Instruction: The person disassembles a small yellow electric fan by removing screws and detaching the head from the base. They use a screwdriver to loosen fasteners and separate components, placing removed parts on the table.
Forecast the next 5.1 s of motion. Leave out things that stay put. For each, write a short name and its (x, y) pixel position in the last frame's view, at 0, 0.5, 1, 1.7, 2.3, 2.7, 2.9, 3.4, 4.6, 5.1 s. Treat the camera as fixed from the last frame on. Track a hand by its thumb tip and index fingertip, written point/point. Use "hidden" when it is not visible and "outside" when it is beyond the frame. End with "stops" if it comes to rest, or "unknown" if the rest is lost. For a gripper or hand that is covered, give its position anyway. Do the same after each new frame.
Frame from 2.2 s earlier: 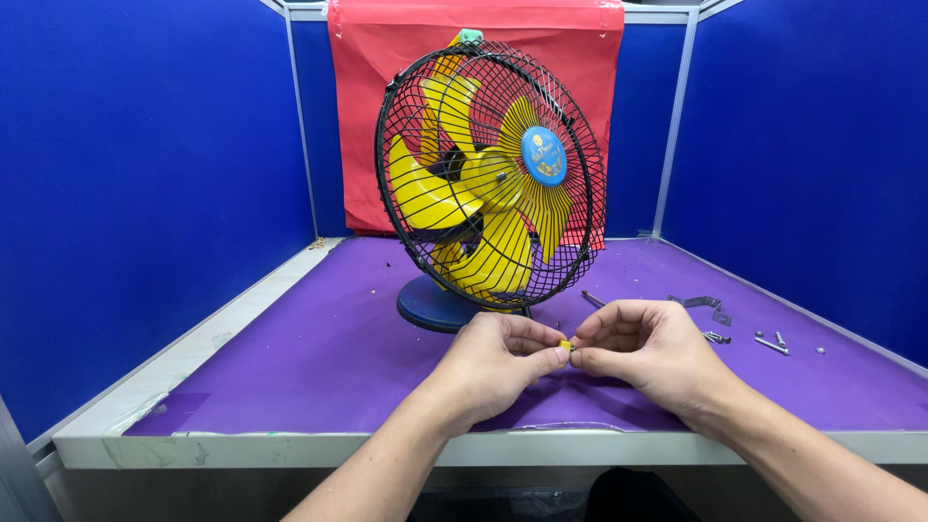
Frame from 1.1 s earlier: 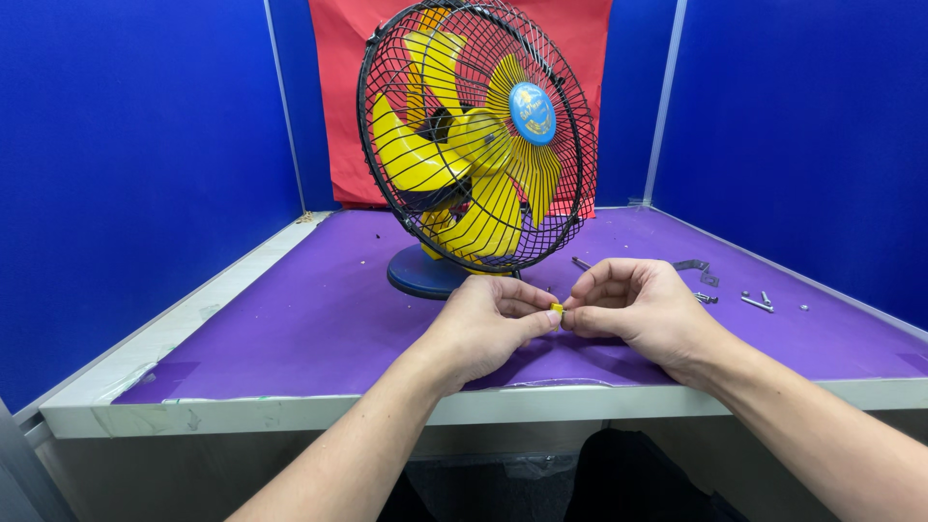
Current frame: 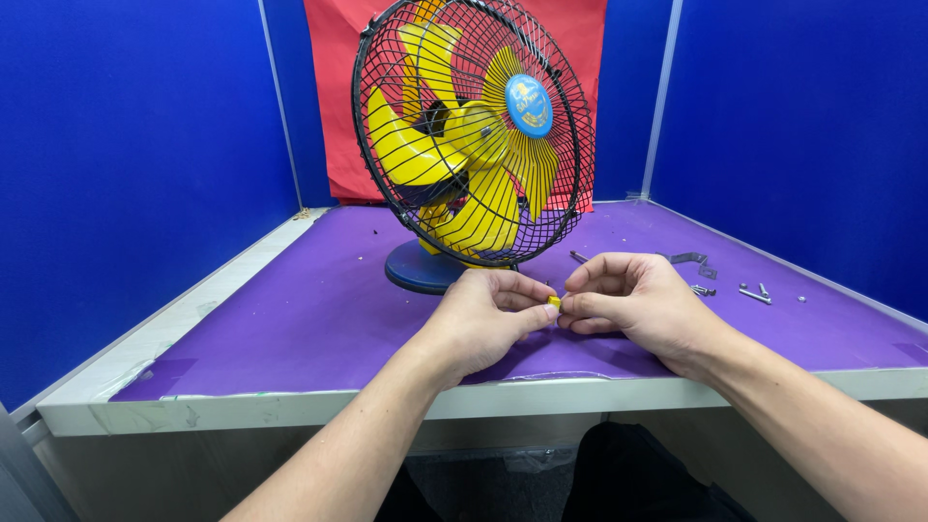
small yellow plastic clip: (554, 302) (555, 302) (554, 302) (552, 300) (550, 301) (550, 309) (550, 311) (552, 311) (619, 280) (709, 270)
small silver screw: (561, 302) (562, 303) (561, 303) (564, 304) (597, 274) (719, 288) (732, 299) stops
right hand: (572, 300)/(567, 294) (573, 309)/(570, 294) (572, 309)/(570, 293) (575, 309)/(576, 293) (608, 286)/(615, 276) (725, 294)/(734, 275) (740, 302)/(752, 286) (755, 297)/(759, 283) (623, 298)/(625, 279) (710, 285)/(718, 272)

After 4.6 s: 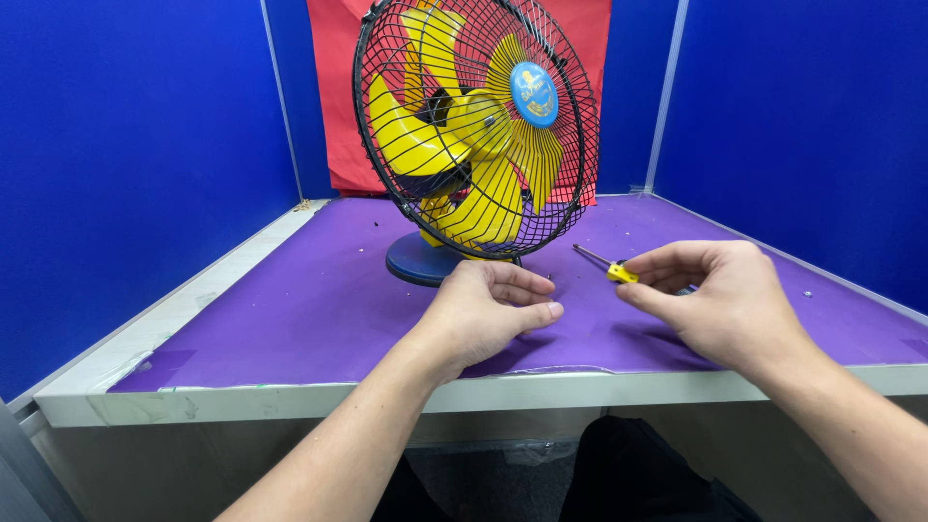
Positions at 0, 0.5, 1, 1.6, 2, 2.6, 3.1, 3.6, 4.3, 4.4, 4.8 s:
yellow electric fan with black wire cage: (474, 123) (474, 123) (474, 123) (474, 123) (474, 123) (474, 123) (474, 123) (469, 122) (444, 129) (431, 126) (406, 128)
small yellow plastic clip: (622, 274) (713, 265) (727, 305) (730, 308) stops
left hand: (558, 313)/(549, 293) (559, 310)/(551, 298) (562, 309)/(552, 298) (560, 300)/(542, 309) (548, 271)/(530, 299) (527, 243)/(497, 306) (477, 202)/(386, 205) (423, 87)/(405, 107) (380, 124)/(365, 123) (366, 131)/(352, 128) (349, 176)/(339, 148)
right hand: (625, 293)/(628, 274) (713, 280)/(720, 267) (739, 315)/(742, 303) (704, 270)/(704, 257) (573, 291)/(584, 273) (571, 298)/(580, 286) (570, 292)/(581, 284) (550, 236)/(535, 263) (518, 234)/(502, 247) (513, 239)/(508, 238) (501, 234)/(520, 214)

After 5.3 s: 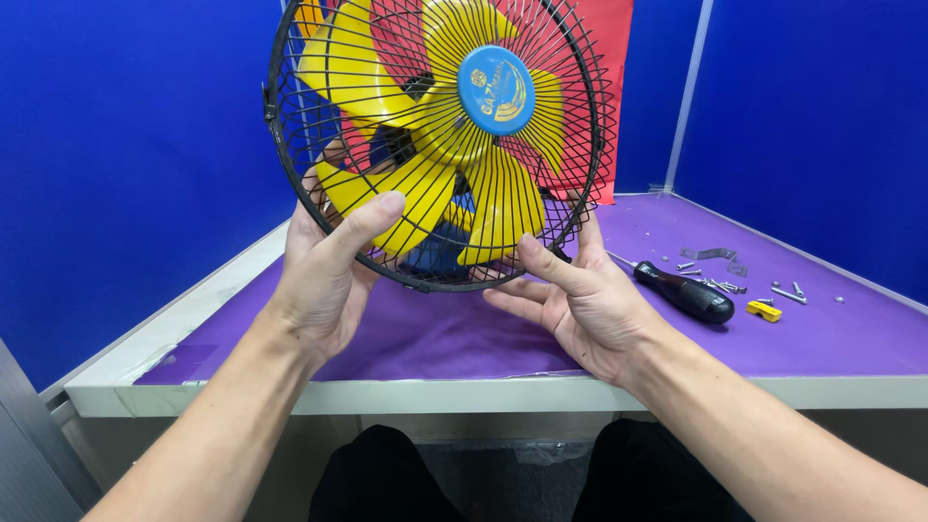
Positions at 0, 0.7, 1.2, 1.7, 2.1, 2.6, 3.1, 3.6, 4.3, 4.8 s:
yellow electric fan with black wire cage: (442, 122) (398, 159) (431, 178) (436, 188) (440, 188) (449, 184) (456, 181) (461, 177) (470, 174) (473, 173)
left hand: (394, 200)/(389, 148) (343, 251)/(339, 189) (406, 287)/(381, 231) (429, 273)/(407, 247) (406, 234)/(374, 219) (438, 255)/(401, 228) (450, 230)/(409, 233) (458, 235)/(443, 243) (372, 206)/(424, 233) (385, 207)/(432, 234)
right hand: (525, 241)/(549, 191) (510, 260)/(550, 177) (547, 249)/(574, 181) (552, 232)/(566, 193) (551, 230)/(569, 216) (529, 267)/(580, 212) (526, 258)/(570, 228) (535, 257)/(570, 218) (530, 261)/(560, 211) (540, 259)/(572, 223)

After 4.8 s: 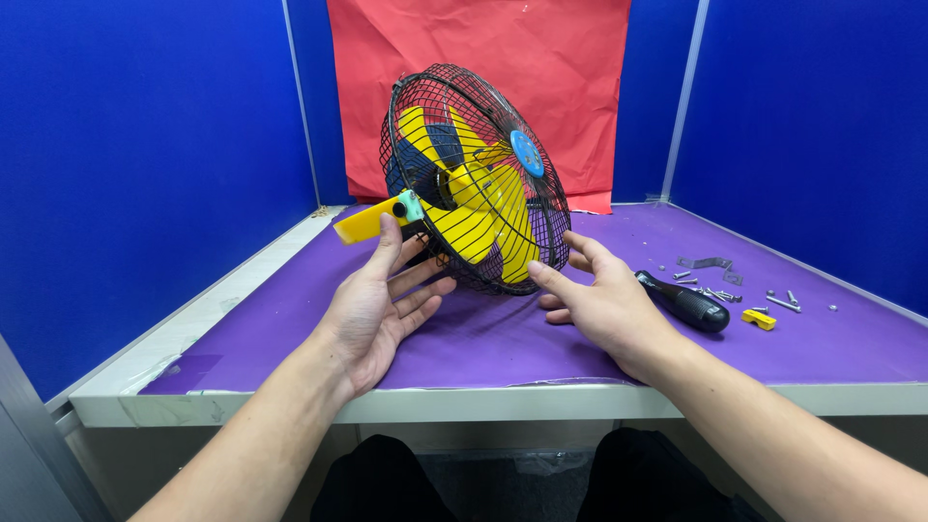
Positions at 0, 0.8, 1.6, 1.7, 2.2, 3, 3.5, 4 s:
black-handled screwdriver: (668, 296) (661, 286) (672, 266) (671, 251) (598, 192) (537, 231) (530, 213) (505, 186)
left hand: (382, 217)/(428, 243) (381, 216)/(424, 243) (380, 218)/(414, 243) (380, 218)/(410, 241) (374, 228)/(388, 236) (382, 225)/(398, 243) (351, 216)/(389, 239) (363, 232)/(383, 253)
right hand: (534, 269)/(566, 233) (649, 310)/(671, 276) (671, 272)/(668, 271) (671, 258)/(662, 260) (606, 233)/(600, 210) (563, 248)/(550, 235) (556, 212)/(548, 225) (525, 171)/(552, 190)

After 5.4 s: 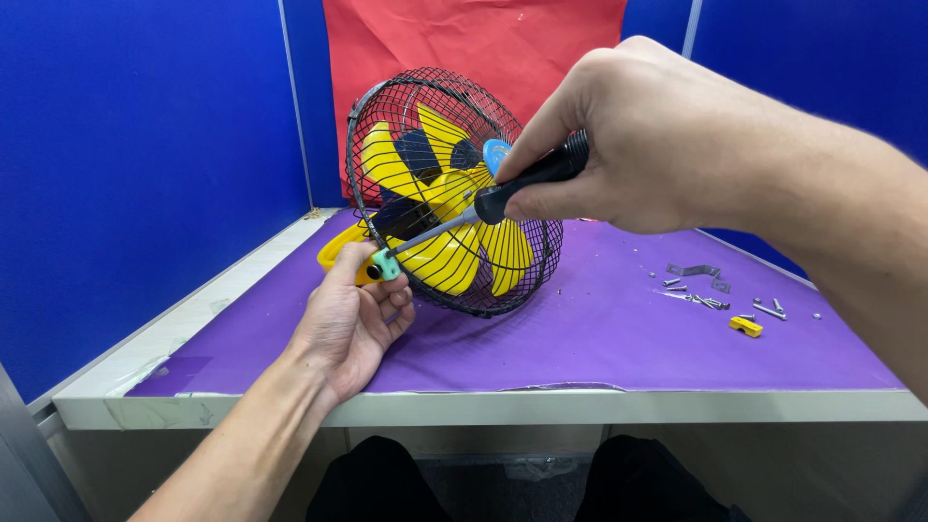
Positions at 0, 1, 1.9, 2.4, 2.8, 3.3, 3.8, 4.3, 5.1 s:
black-handled screwdriver: (497, 200) (510, 222) (513, 229) (517, 241) (521, 247) (520, 244) (530, 249) stops
right hand: (528, 212)/(519, 182) (539, 252)/(510, 203) (530, 259)/(512, 209) (552, 251)/(558, 236) (542, 262)/(557, 244) (558, 269)/(536, 222) (580, 255)/(584, 242) (554, 259)/(559, 229) (561, 263)/(564, 244)

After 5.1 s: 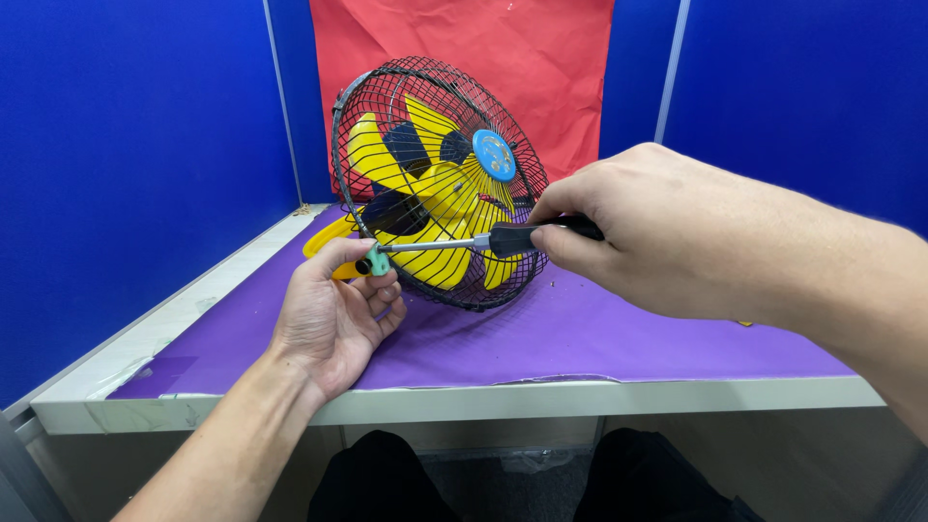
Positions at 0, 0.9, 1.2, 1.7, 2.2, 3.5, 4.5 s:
black-handled screwdriver: (510, 239) (513, 245) (513, 248) (513, 244) (516, 243) (514, 245) (530, 241)
right hand: (545, 249)/(547, 231) (541, 279)/(522, 227) (523, 276)/(524, 220) (523, 279)/(509, 219) (518, 278)/(513, 221) (519, 281)/(520, 233) (535, 277)/(537, 224)

